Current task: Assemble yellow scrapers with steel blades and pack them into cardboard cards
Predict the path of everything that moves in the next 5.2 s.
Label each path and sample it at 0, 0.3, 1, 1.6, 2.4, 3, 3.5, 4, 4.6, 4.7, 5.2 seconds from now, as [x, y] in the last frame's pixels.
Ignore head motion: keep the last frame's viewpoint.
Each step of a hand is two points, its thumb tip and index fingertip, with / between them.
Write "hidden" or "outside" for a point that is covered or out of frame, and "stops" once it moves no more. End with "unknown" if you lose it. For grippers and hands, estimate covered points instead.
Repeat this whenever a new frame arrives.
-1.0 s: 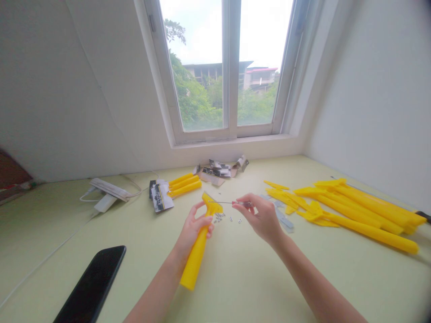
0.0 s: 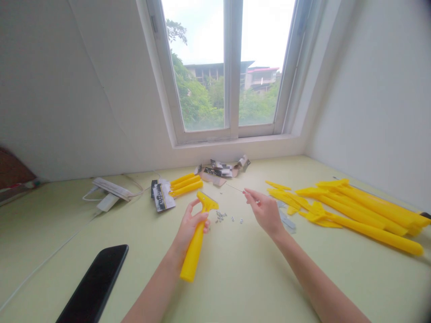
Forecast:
yellow scraper: [197, 240] [199, 239] [198, 237] [201, 240] [204, 245] [199, 238] [196, 235] stops
small screwdriver: [244, 193] [245, 203] [245, 203] hidden hidden [243, 204] [237, 198] stops
left hand: [210, 212]/[202, 199] [212, 213]/[203, 199] [209, 212]/[202, 199] [214, 215]/[207, 201] [219, 218]/[211, 203] [210, 212]/[202, 199] [205, 210]/[197, 198] stops
right hand: [248, 196]/[243, 191] [250, 205]/[245, 204] [225, 192]/[222, 195] [226, 206]/[225, 209] [229, 210]/[227, 214] [248, 203]/[248, 206] [245, 199]/[241, 201] [246, 200]/[241, 202] [245, 200]/[241, 202] [245, 199]/[241, 202] [242, 199]/[239, 203]

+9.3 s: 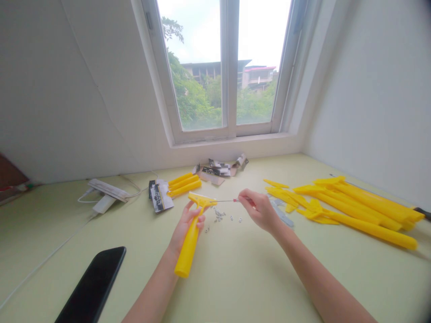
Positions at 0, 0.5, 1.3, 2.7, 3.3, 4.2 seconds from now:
left hand: [201, 210]/[196, 197] [200, 210]/[195, 197] [204, 211]/[197, 198] [210, 214]/[204, 199] stops
right hand: [242, 198]/[241, 204] [240, 198]/[239, 205] [244, 192]/[241, 197] [242, 197]/[241, 194] [244, 196]/[241, 198] [240, 198]/[242, 200]

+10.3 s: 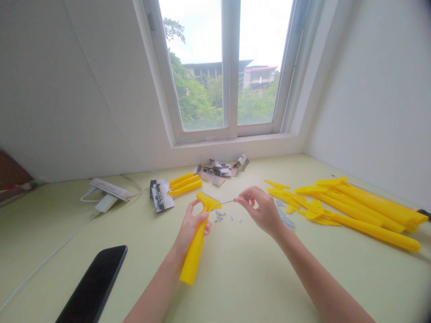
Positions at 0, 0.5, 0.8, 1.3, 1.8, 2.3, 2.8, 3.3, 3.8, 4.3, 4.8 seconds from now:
yellow scraper: [198, 240] [198, 239] [197, 238] [198, 239] [198, 239] [198, 239] [197, 237] [201, 243] [199, 249] [199, 243] [199, 233]
left hand: [209, 212]/[202, 199] [210, 212]/[202, 199] [208, 211]/[200, 199] [209, 212]/[202, 199] [208, 212]/[201, 200] [209, 211]/[201, 200] [206, 209]/[201, 198] [208, 213]/[210, 201] [203, 206]/[211, 215] [198, 207]/[204, 210] [192, 207]/[196, 204]
right hand: [239, 199]/[241, 199] [238, 200]/[241, 201] [239, 201]/[237, 199] [238, 200]/[240, 200] [237, 200]/[240, 201] [238, 199]/[240, 200] [247, 197]/[245, 197] [247, 205]/[241, 204] [244, 202]/[240, 203] [221, 191]/[217, 187] [226, 180]/[224, 176]

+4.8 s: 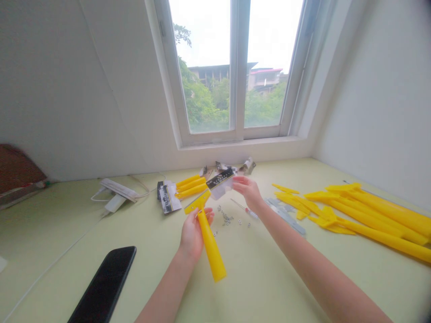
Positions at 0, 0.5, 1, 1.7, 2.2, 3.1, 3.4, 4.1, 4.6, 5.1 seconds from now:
yellow scraper: [208, 237] [196, 221] [209, 219] [236, 233] [243, 230] [263, 245] [258, 244] [201, 190] [190, 196] [190, 198]
printed cardboard card: [221, 183] [248, 232] [231, 243] [234, 230] [238, 227] [230, 228] [232, 234] [183, 205] [172, 202] [172, 197]
left hand: [201, 210]/[204, 207] [184, 209]/[186, 202] [196, 205]/[197, 201] [224, 218]/[228, 211] [230, 221]/[230, 214] [218, 211]/[222, 207] [234, 235]/[222, 204] [185, 205]/[181, 200] [172, 208]/[170, 206] [175, 210]/[184, 197]
right hand: [234, 184]/[232, 179] [260, 220]/[254, 219] [243, 226]/[232, 220] [245, 220]/[236, 215] [250, 214]/[243, 209] [243, 230]/[239, 203] [243, 234]/[237, 207] [271, 200]/[267, 188] [261, 206]/[254, 204] [258, 207]/[252, 207]

